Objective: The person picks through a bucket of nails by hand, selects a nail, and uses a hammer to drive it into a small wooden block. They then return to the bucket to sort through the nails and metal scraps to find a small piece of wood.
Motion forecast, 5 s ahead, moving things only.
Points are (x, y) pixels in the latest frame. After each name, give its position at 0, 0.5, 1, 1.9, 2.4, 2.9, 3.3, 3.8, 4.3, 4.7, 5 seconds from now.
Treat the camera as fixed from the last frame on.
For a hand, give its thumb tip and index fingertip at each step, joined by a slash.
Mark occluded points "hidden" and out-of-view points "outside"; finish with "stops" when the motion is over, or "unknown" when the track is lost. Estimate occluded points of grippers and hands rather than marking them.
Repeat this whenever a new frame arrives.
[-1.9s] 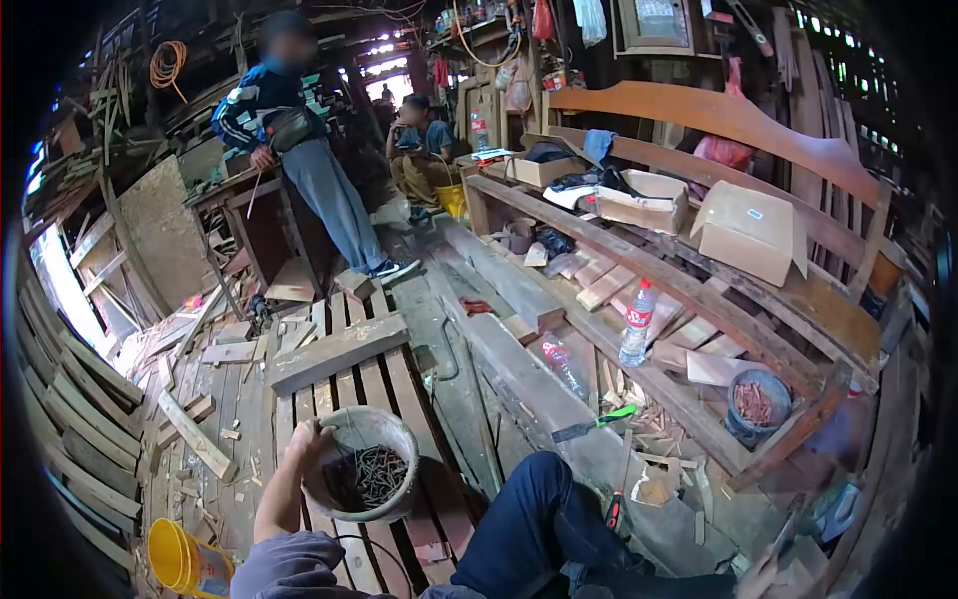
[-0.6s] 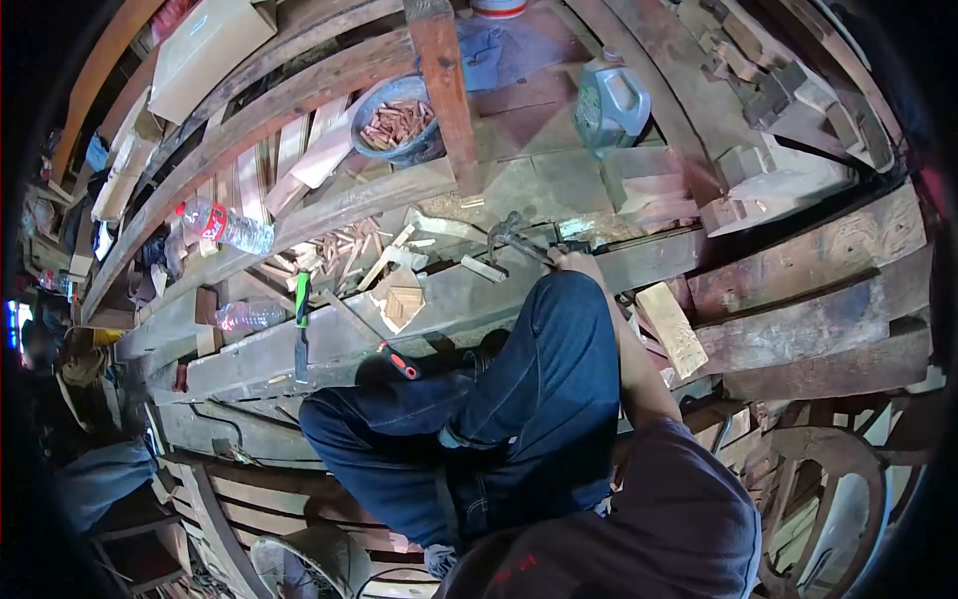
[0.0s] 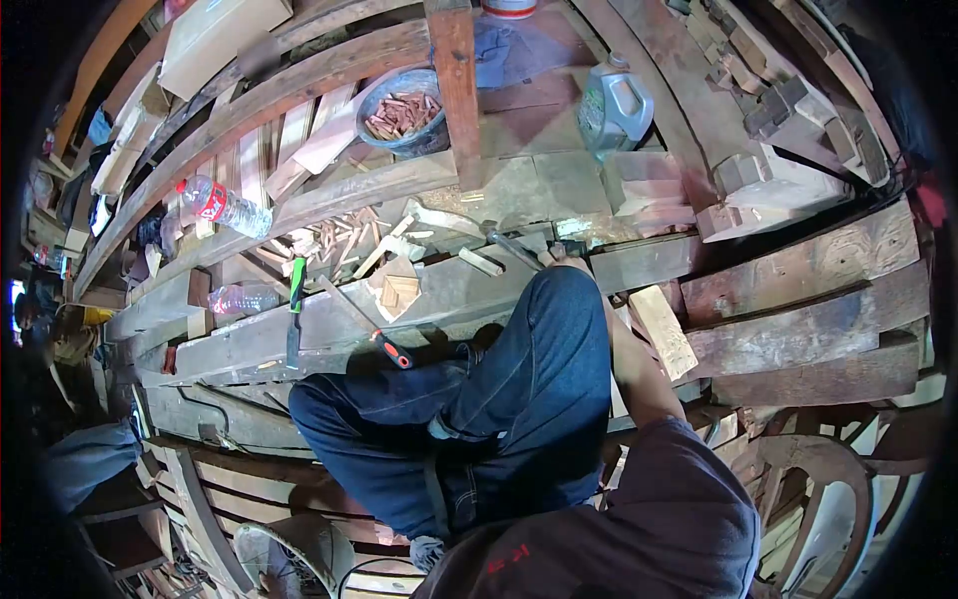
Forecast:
left hand: (244, 531)/(243, 534) (253, 560)/(254, 563) (261, 575)/(265, 586) (251, 567)/(260, 583) (253, 568)/(263, 584) (252, 571)/(261, 585) (252, 564)/(258, 579) (235, 559)/(239, 568) (248, 591)/(233, 571) outside outside
right hand: (544, 277)/(546, 267) (573, 256)/(573, 254) (516, 273)/(517, 271) (326, 564)/(299, 555) (340, 554)/(310, 546) (340, 549)/(326, 542) (343, 545)/(328, 537) (326, 563)/(319, 553) (312, 568)/(310, 556) (304, 568)/(300, 554) (304, 569)/(297, 555)

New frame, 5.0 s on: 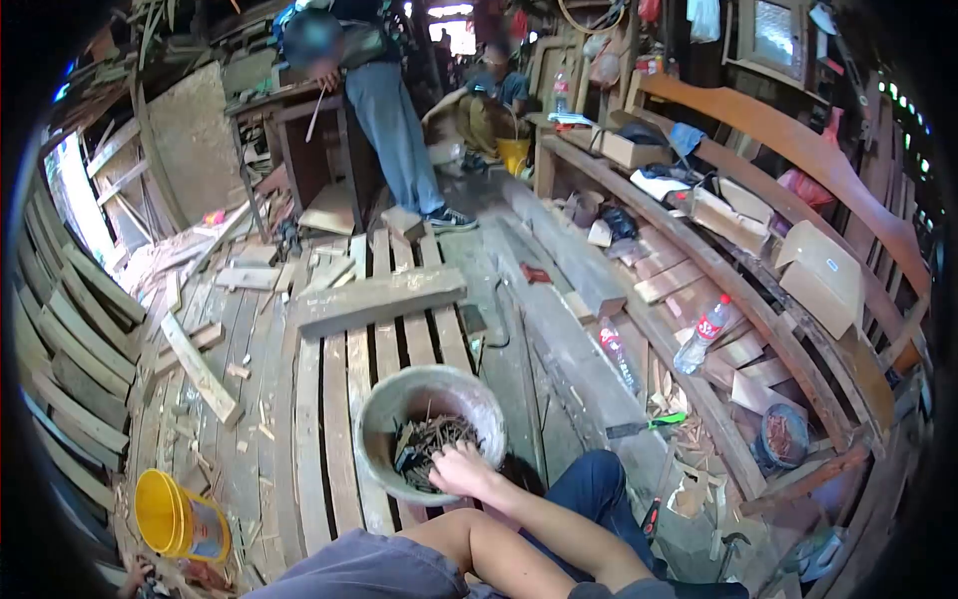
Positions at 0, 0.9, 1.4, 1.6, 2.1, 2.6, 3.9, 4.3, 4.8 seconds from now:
grey bucket of nails: (430, 434) (442, 455) (458, 468) (459, 470) stops
left hand: outside (431, 395)/(432, 385) (453, 410)/(448, 399) (456, 413)/(451, 403) (461, 413)/(457, 402) (460, 415)/(454, 402) (463, 417)/(460, 406) (458, 415)/(450, 402) (467, 420)/(460, 405)
right hand: (434, 472)/(442, 460) (452, 498)/(456, 479) (440, 467)/(454, 422) (454, 475)/(463, 446) (617, 544)/(577, 552) outside (430, 458)/(437, 421) (422, 462)/(437, 422) (428, 470)/(445, 435)

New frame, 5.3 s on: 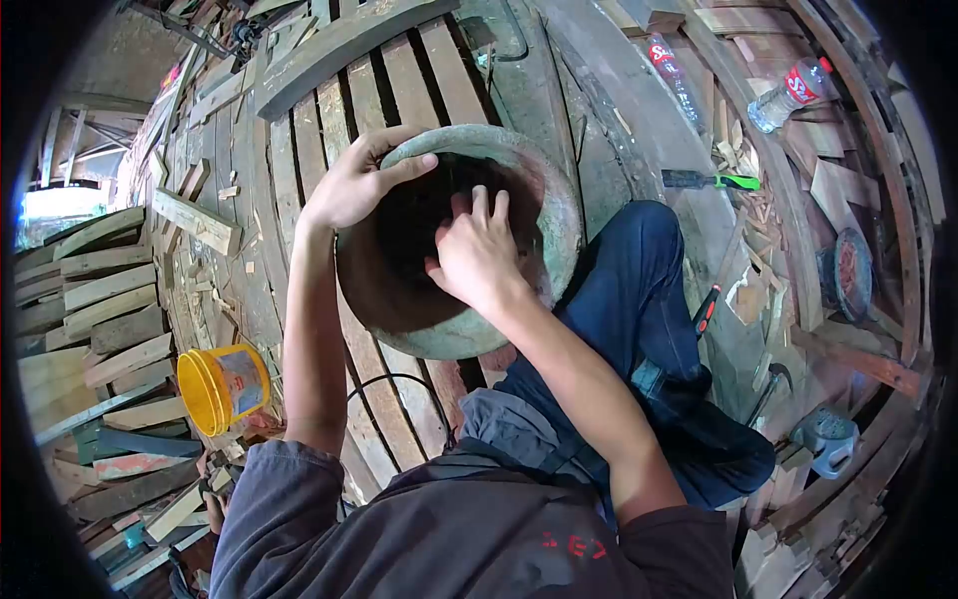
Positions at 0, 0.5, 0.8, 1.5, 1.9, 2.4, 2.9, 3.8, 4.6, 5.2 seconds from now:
grey bucket of nails: (458, 241) (459, 243) (449, 232) (466, 241) (479, 228) (478, 223) (494, 221) (491, 224) (469, 214) (469, 215)
left hand: (434, 162)/(432, 144) (440, 160)/(440, 142) (421, 141)/(421, 127) (465, 157)/(463, 137) (487, 136)/(478, 116) (488, 131)/(481, 111) (526, 133)/(517, 108) (522, 133)/(512, 110) (494, 119)/(486, 95) (499, 124)/(496, 102)
right hand: (432, 262)/(454, 232) (419, 245)/(416, 223) (422, 248)/(422, 224) (395, 219)/(395, 176) (412, 221)/(401, 184) (427, 217)/(417, 193) (439, 224)/(438, 179) (417, 192)/(422, 168) (433, 188)/(436, 182) (439, 201)/(436, 167)

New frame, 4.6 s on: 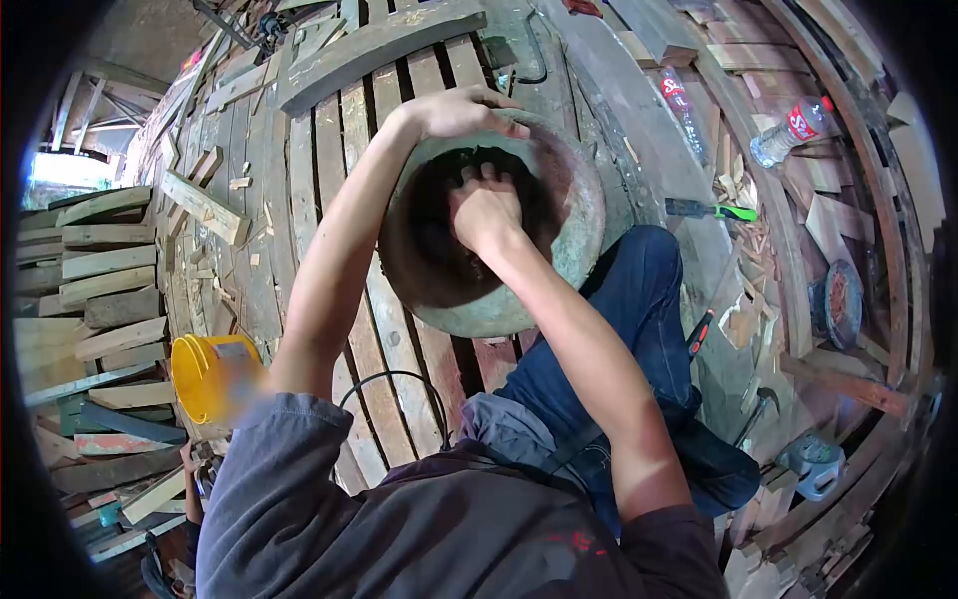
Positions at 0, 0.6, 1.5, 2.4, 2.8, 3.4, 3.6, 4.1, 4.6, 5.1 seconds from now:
grey bucket of nails: (491, 223) (490, 224) (491, 225) (498, 228) (496, 226) (484, 222) (465, 235) (423, 240) stops
left hand: (524, 138)/(515, 115) (528, 143)/(523, 123) (522, 142)/(521, 119) (539, 145)/(533, 125) (538, 144)/(532, 123) (499, 131)/(497, 121) (453, 146)/(452, 135) (335, 207)/(350, 206) (330, 217)/(345, 218) (335, 220)/(332, 231)
right hand: (455, 197)/(457, 192) (461, 210)/(460, 177) (487, 190)/(480, 176) (460, 200)/(450, 173) (452, 213)/(435, 186) (447, 229)/(429, 199) (450, 243)/(429, 215) (482, 272)/(474, 247) (493, 265)/(487, 233) (495, 199)/(516, 207)

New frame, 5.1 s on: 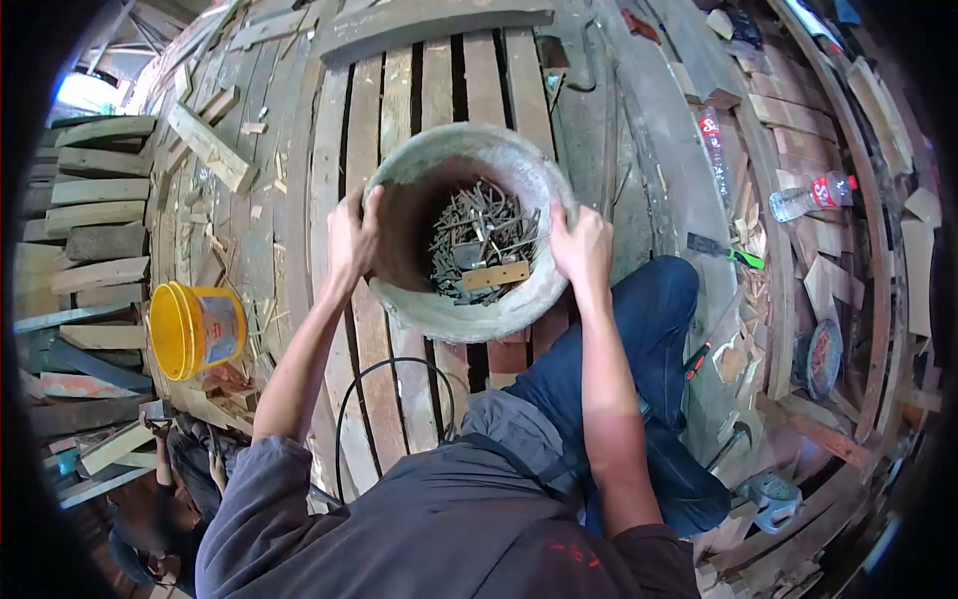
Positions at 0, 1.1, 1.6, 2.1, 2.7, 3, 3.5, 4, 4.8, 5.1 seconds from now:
grey bucket of nails: (469, 232) (483, 248) (493, 225) (508, 222) (513, 219) (511, 213) (513, 211) stops
left hand: (382, 189)/(371, 201) (374, 248)/(366, 261) (395, 237)/(386, 229) (537, 201)/(514, 145) (526, 209)/(513, 169) (532, 233)/(514, 217) (529, 160)/(513, 127) (525, 169)/(519, 132) (521, 177)/(515, 146) (534, 153)/(536, 134)
right hand: (556, 205)/(570, 216) (596, 229)/(602, 230) (589, 200)/(596, 199) (606, 208)/(611, 206) (607, 206)/(612, 205) (605, 199)/(610, 197) stops

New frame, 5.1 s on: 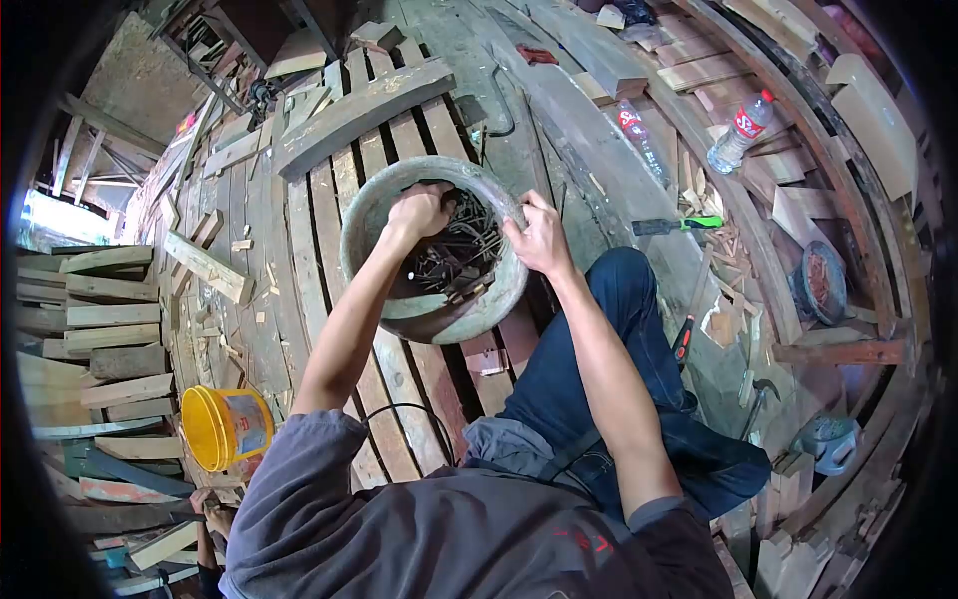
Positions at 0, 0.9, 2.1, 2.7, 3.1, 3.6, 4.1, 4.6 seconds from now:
left hand: (449, 205)/(450, 188) (450, 203)/(458, 193) (458, 223)/(448, 201) (450, 217)/(445, 212) (456, 207)/(439, 216) (453, 240)/(437, 249) (463, 259)/(444, 269) (453, 221)/(446, 195)

